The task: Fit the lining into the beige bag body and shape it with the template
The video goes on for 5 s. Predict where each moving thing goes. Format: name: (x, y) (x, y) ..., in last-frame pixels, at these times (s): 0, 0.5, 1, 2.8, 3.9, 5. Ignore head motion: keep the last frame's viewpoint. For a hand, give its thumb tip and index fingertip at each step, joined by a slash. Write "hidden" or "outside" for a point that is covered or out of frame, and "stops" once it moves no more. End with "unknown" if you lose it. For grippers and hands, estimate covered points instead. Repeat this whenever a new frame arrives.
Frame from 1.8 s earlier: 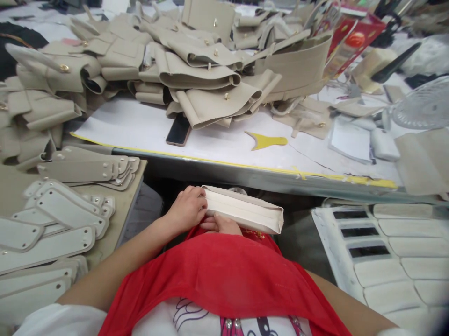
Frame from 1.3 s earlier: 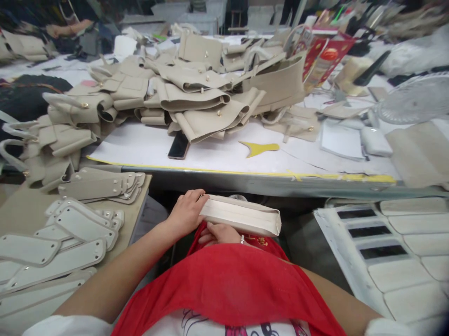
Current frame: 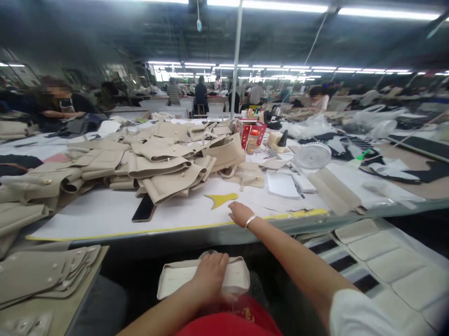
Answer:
yellow forked template: (221, 199) (214, 201) (259, 270) (257, 270) (237, 258) (277, 305)
left hand: (234, 307)/(229, 259) (235, 297)/(230, 260) (239, 304)/(236, 261) unknown
right hand: (229, 215)/(228, 209) (217, 210)/(219, 201) (261, 257)/(261, 260) (231, 253)/(238, 258) (212, 260)/(218, 259) (273, 307)/(265, 304)

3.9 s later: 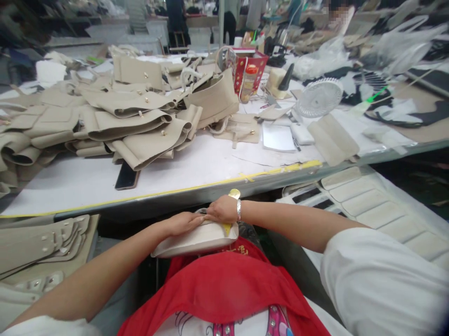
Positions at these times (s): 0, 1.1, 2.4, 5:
beige bag body with white lining: (196, 237) (196, 242) (187, 243) (189, 240)
yellow forked template: (230, 213) (271, 255) (245, 255) hidden
left hand: (206, 220)/(209, 222) (234, 249)/(232, 220) (224, 243)/(232, 219) (232, 246)/(226, 218)
right hand: (205, 219)/(211, 216) (263, 251)/(255, 247) (237, 246)/(235, 248) unknown

